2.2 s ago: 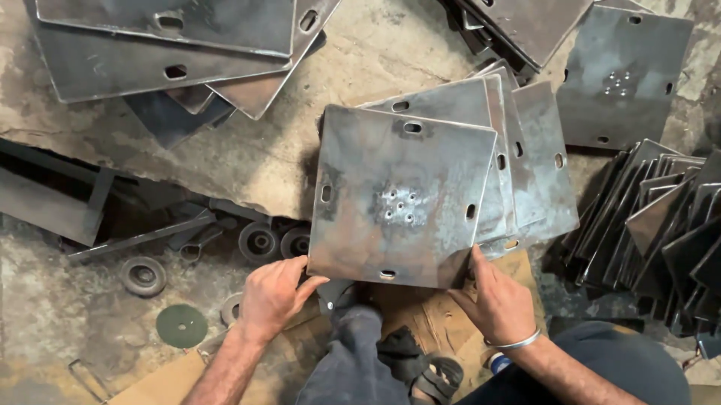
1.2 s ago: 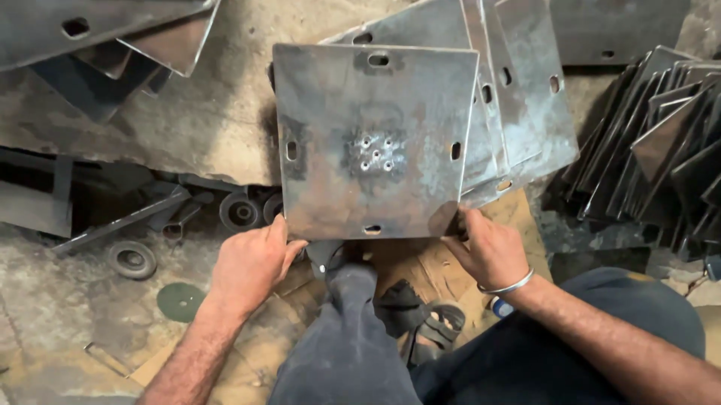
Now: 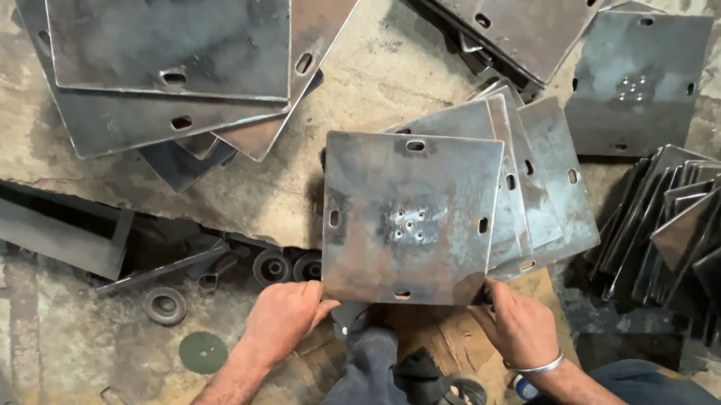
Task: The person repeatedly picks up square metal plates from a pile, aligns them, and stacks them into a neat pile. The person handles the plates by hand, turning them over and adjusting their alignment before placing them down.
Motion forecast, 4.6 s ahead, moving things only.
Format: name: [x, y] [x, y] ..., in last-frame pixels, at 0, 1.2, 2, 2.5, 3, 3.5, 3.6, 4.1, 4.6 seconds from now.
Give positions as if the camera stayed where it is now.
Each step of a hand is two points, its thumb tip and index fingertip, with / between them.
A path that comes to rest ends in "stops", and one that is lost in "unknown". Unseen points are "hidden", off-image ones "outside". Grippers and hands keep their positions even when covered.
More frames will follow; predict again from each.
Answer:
square steel plate with five bright countersunk holes: [409, 223] [391, 255] [356, 264] [232, 331] [234, 333] [238, 319] [240, 319] [235, 336] [265, 322]
left hand: [337, 309]/[311, 301] [320, 274]/[308, 281] [291, 293]/[287, 307] [210, 376]/[218, 371] [203, 364]/[213, 369] [225, 333]/[193, 344] [226, 335]/[202, 346] [183, 362]/[191, 363] [179, 353]/[184, 313]
right hand: [472, 308]/[487, 283] [445, 258]/[468, 238] [411, 254]/[430, 240] [261, 299]/[269, 276] [273, 308]/[276, 286] [293, 338]/[290, 304] [312, 286]/[316, 259] [416, 227]/[413, 215] [481, 179]/[463, 175]

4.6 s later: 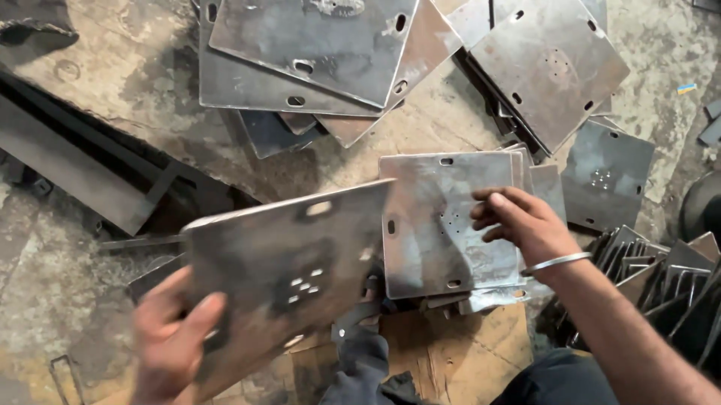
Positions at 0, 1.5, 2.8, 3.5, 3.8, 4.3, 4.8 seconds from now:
square steel plate with five bright countersunk holes: [300, 286] [418, 231] hidden hidden hidden hidden hidden
square steel plate with a central stain: [321, 32] [322, 18] [432, 219] [424, 214] stops
left hand: [214, 299]/[221, 264] [264, 25]/[229, 25] [364, 282]/[336, 283] [376, 304]/[355, 297] [380, 307]/[356, 302] [377, 306]/[354, 305] [370, 307]/[349, 306]
right hand: [496, 201]/[477, 199] [390, 67]/[404, 65] [521, 226]/[537, 222] [486, 284]/[495, 244] [485, 282]/[492, 244] [485, 280]/[499, 257] [484, 279]/[492, 255]

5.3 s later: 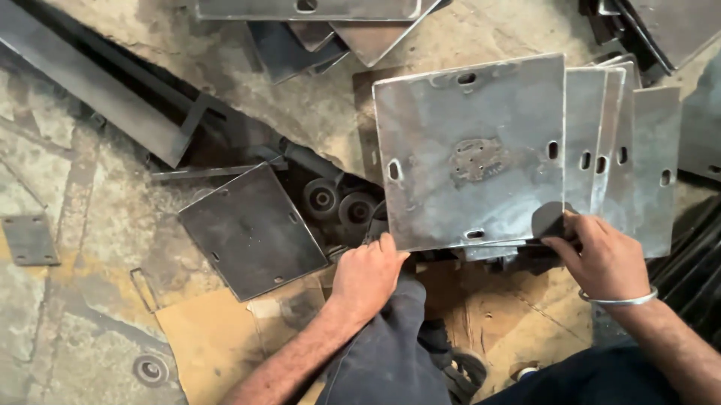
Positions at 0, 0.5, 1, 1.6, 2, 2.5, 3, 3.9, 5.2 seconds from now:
square steel plate with a central stain: [473, 158] [468, 152] [466, 152] [464, 153] [464, 152] [466, 155] [460, 150] stops
left hand: [410, 257]/[386, 253] [410, 254]/[385, 256] [406, 250]/[383, 247] [407, 251]/[384, 248] [403, 253]/[385, 241] [408, 251]/[382, 211] [402, 247]/[382, 222] [402, 246]/[385, 222] [388, 191]/[371, 167]
right hand: [547, 241]/[568, 223] [549, 236]/[571, 220] [545, 239]/[565, 226] [542, 237]/[564, 226] [540, 239]/[564, 219] [539, 240]/[563, 214] [531, 235]/[559, 207] [535, 235]/[562, 211] [547, 160]/[558, 150]

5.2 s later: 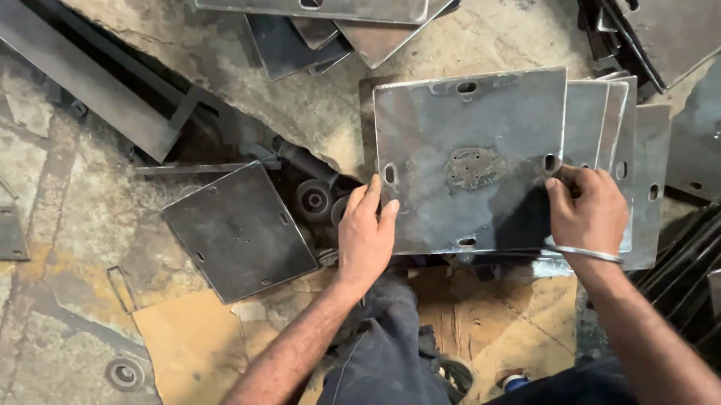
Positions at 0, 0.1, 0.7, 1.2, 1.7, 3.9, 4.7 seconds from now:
square steel plate with a central stain: [470, 164] [471, 162] [490, 166] [487, 156] [542, 210] [426, 145] [472, 172]
left hand: [393, 202]/[376, 176] [399, 202]/[378, 173] [407, 189]/[395, 159] [394, 218]/[384, 200] [387, 214]/[374, 190] [421, 246]/[430, 218] [386, 251]/[377, 221]
right hand: [550, 181]/[560, 172] [550, 177]/[564, 174] [576, 181]/[604, 171] [521, 81]/[522, 72] [637, 185]/[652, 184] [460, 235]/[495, 193] [532, 266]/[555, 221]

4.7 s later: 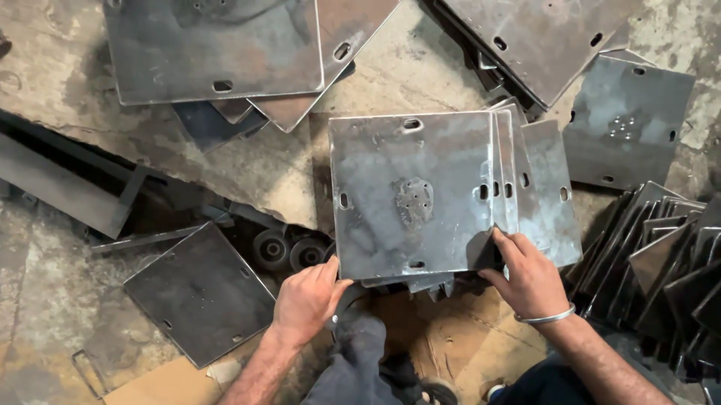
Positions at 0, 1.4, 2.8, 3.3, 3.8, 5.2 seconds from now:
left hand: [349, 285]/[336, 259] [350, 275]/[328, 271] [349, 223]/[333, 203] [337, 214]/[328, 194] [335, 214]/[328, 192] [339, 217]/[331, 203]
right hand: [484, 273]/[495, 229] [476, 268]/[489, 240] [494, 197]/[496, 192] [494, 186]/[496, 185] [494, 186]/[498, 182] [482, 190]/[497, 194]

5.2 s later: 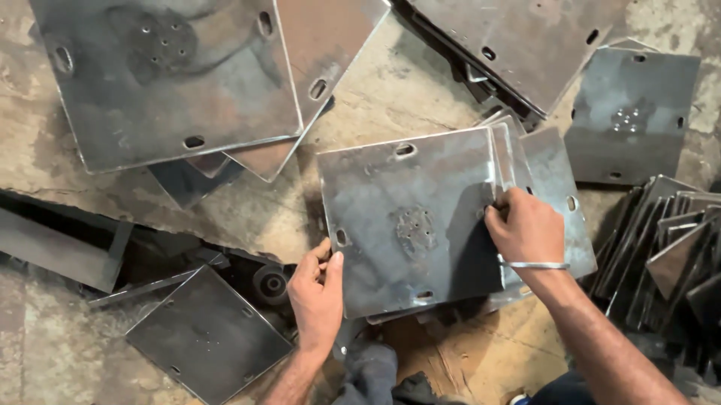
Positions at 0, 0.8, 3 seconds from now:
square steel plate with a central stain: [413, 225] [414, 223] [172, 357]
left hand: [339, 256]/[330, 241] [339, 265]/[325, 241] [324, 276]/[325, 268]
right hand: [487, 209]/[504, 211] [489, 213]/[506, 209] [446, 160]/[456, 171]

